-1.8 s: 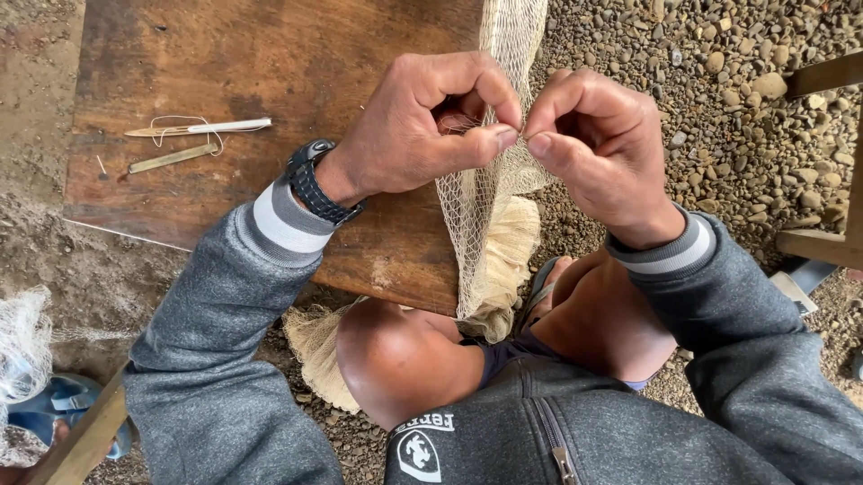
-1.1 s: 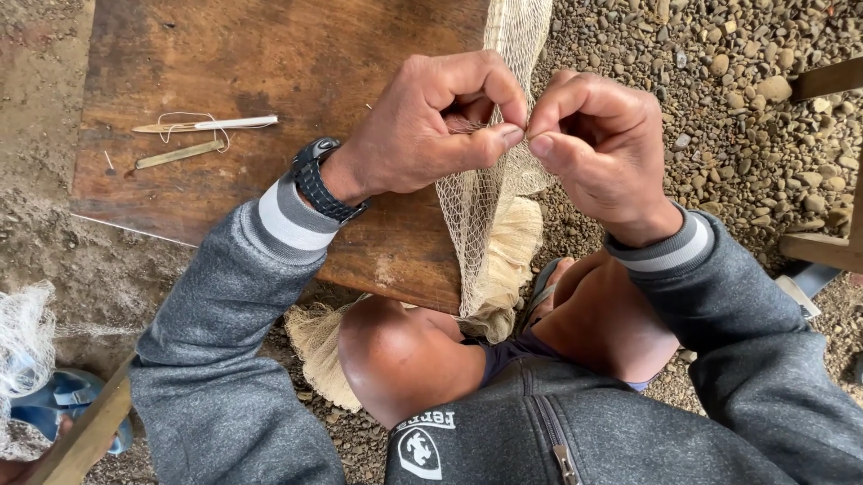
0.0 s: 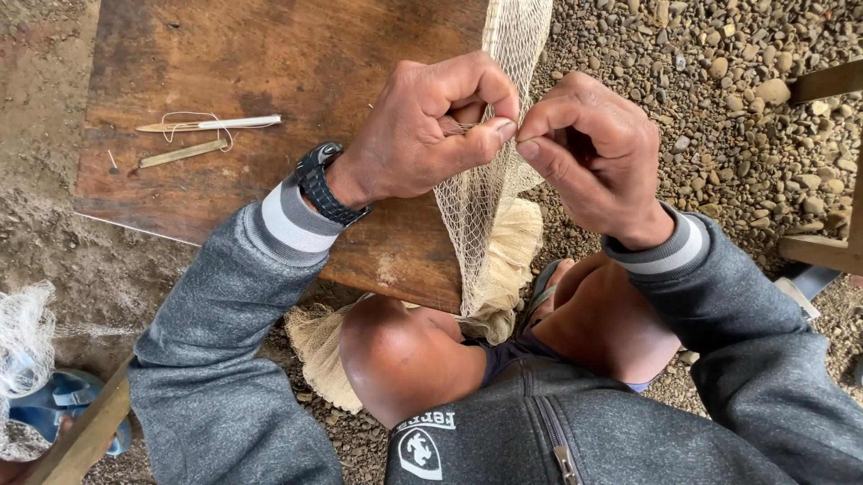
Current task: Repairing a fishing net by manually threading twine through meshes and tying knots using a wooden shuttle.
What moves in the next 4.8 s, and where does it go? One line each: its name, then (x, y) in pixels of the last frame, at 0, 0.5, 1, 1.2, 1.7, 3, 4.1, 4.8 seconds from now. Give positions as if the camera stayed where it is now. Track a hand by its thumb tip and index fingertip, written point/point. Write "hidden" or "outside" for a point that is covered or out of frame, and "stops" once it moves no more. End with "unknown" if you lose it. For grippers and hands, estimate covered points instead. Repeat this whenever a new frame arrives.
cream fishing net: (491, 182) (502, 176) (475, 185) (466, 181) (482, 187) (476, 164) (452, 140) (441, 151)
left hand: (504, 136)/(501, 127) (453, 15)/(477, 1) (421, 7)/(465, 4) (419, 24)/outside (426, 36)/(445, 12) (449, 93)/(466, 78) (402, 85)/(416, 58) (401, 101)/(413, 81)
right hand: (515, 145)/(524, 146) (541, 164)/(549, 161) (509, 222)/(514, 222) (512, 221)/(520, 217) (528, 153)/(507, 106) (525, 127)/(523, 129) (477, 99)/(474, 101) (458, 134)/(472, 130)

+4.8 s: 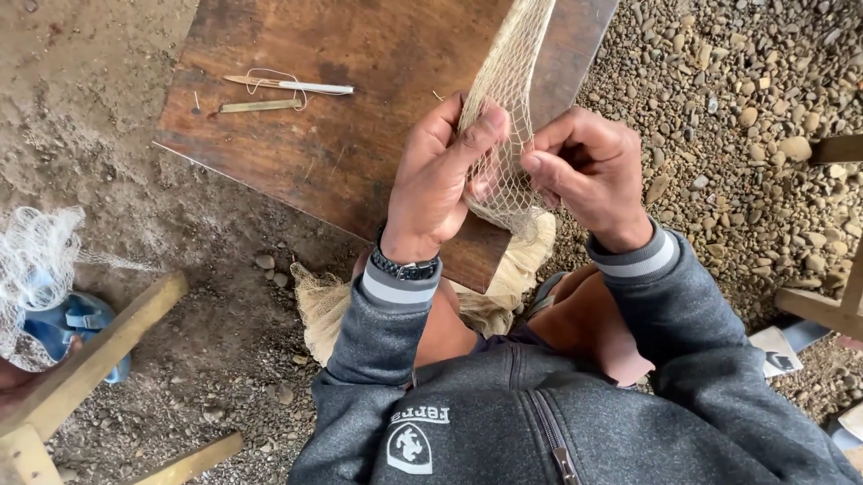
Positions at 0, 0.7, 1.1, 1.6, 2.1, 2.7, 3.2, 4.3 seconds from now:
left hand: (489, 126)/(498, 108) (485, 109)/(496, 105) (496, 121)/(501, 104) (496, 122)/(503, 103) (489, 117)/(487, 84) (497, 124)/(496, 109) (501, 127)/(495, 116) (496, 133)/(495, 117)
right hand: (525, 161)/(539, 161) (527, 160)/(541, 156) (529, 150)/(527, 154) (534, 65)/(503, 92) (527, 82)/(530, 96) (532, 85)/(534, 93) (532, 90)/(534, 100) (496, 89)/(501, 80)

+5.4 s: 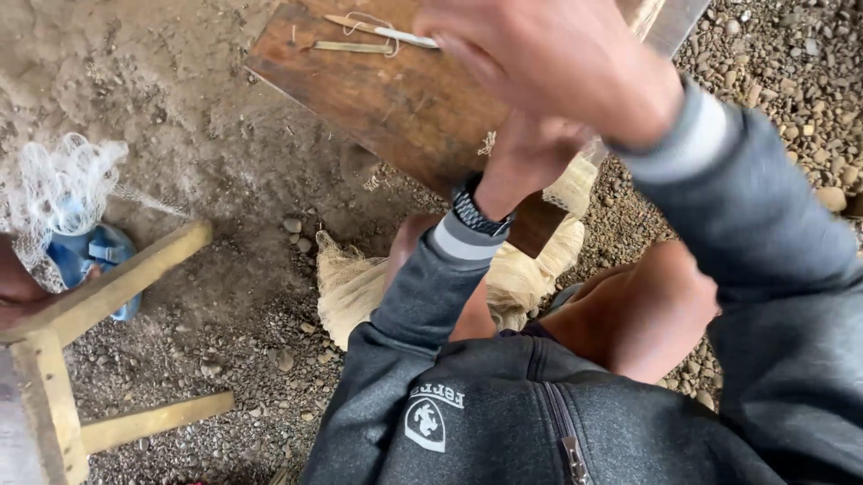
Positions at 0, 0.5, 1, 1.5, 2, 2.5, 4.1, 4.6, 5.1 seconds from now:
cream fishing net: (576, 182) (578, 192) (604, 183) (627, 152) (626, 149) (624, 150) (617, 159) (617, 156) (608, 160)
wooden netting shuttle with twine: (383, 31) (480, 61) (571, 89) (657, 115) (640, 112) (638, 111) hidden hidden outside
left hand: (600, 125)/(596, 99) (600, 121)/(591, 109) (638, 113)/(628, 115) (651, 99)/(638, 95) (642, 100)/(633, 93) (639, 98)/(631, 89) (630, 91)/(627, 76) (634, 93)/(631, 76) (622, 87)/(623, 75)

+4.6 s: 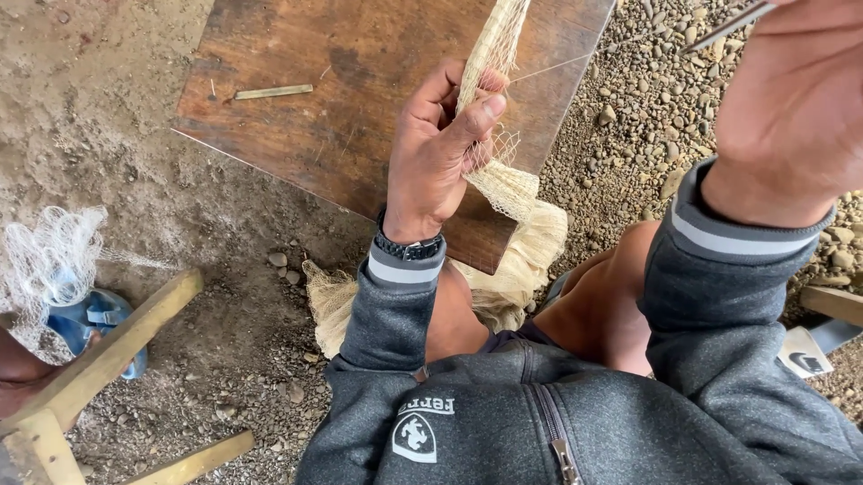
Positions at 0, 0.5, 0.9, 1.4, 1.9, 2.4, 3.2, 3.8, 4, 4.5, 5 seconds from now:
wooden netting shuttle with twine: hidden (777, 38) hidden hidden hidden hidden hidden (558, 121) (592, 21) (751, 16) (544, 44)
left hand: (495, 108)/(492, 90) (488, 102)/(491, 87) (501, 106)/(505, 98) (501, 113)/(503, 103) (500, 114)/(504, 107) (502, 111)/(505, 106) (507, 111)/(500, 102) (500, 103)/(501, 97) (507, 105)/(500, 103) stops

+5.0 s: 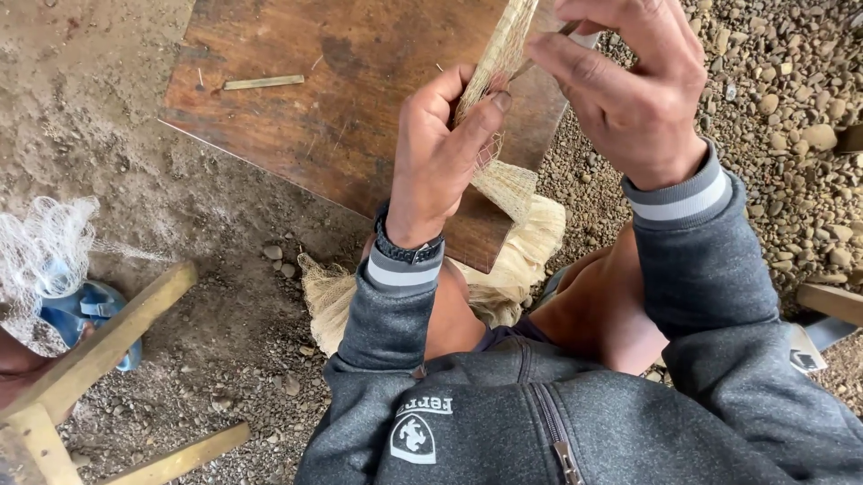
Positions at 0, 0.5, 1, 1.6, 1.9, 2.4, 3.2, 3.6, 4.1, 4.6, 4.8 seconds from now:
wooden netting shuttle with twine: (556, 38) (557, 38) (545, 47) (564, 45) (564, 44) (561, 47) (747, 248) (575, 277) (564, 286) (583, 292) (575, 281)
left hand: (506, 106)/(506, 99) (506, 105)/(501, 102) (505, 104)/(502, 101) (514, 108)/(504, 109) (516, 107)/(502, 108) (518, 111)/(509, 108) (513, 117)/(513, 110) (518, 121)/(512, 112) (515, 120)/(510, 114) (495, 109)/(493, 98) (494, 105)/(492, 96)
right hand: (536, 43)/(533, 44) (541, 49)/(537, 48) (551, 42)/(539, 36) (544, 59)/(541, 57) (550, 51)/(547, 43) (538, 85)/(537, 78) (740, 254)/(673, 257) (594, 269)/(522, 293) (577, 279)/(512, 301) (597, 284)/(526, 295) (588, 271)/(520, 283)

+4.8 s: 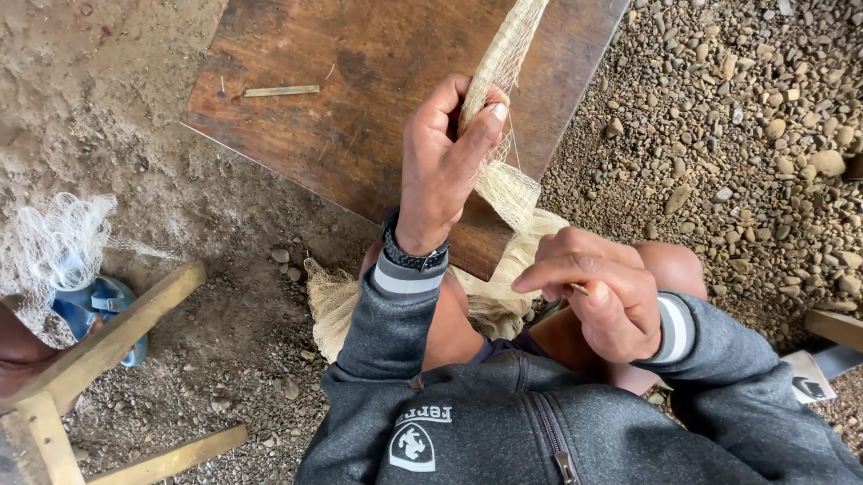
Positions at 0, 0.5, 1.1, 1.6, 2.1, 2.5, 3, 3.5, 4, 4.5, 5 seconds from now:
cream fishing net: (502, 183) (499, 183) (502, 180) (518, 187) (519, 188) (512, 185) (508, 189) (508, 188) (512, 190) stops
wooden netting shuttle with twine: (578, 288) (577, 283) (582, 273) (411, 321) (349, 249) (578, 77) (542, 87) (540, 88) (546, 70) (646, 273) (616, 205)
left hand: (503, 116)/(502, 108) (499, 113)/(503, 103) (502, 110)/(504, 93) (525, 123)/(519, 108) (519, 117)/(510, 116) (505, 110)/(505, 103) (506, 112)/(502, 106) (505, 114)/(508, 88) (516, 123)/(516, 91) (524, 117)/(524, 105) (531, 121)/(526, 119)
right hand: (591, 278)/(524, 289) (590, 275)/(524, 282) (596, 263)/(528, 270) (397, 346)/(364, 326) (318, 266)/(321, 263) (590, 56)/(571, 54) (558, 78)/(540, 70) (545, 84)/(541, 69) (528, 89)/(521, 89) (632, 245)/(655, 283) (660, 187)/(620, 198)

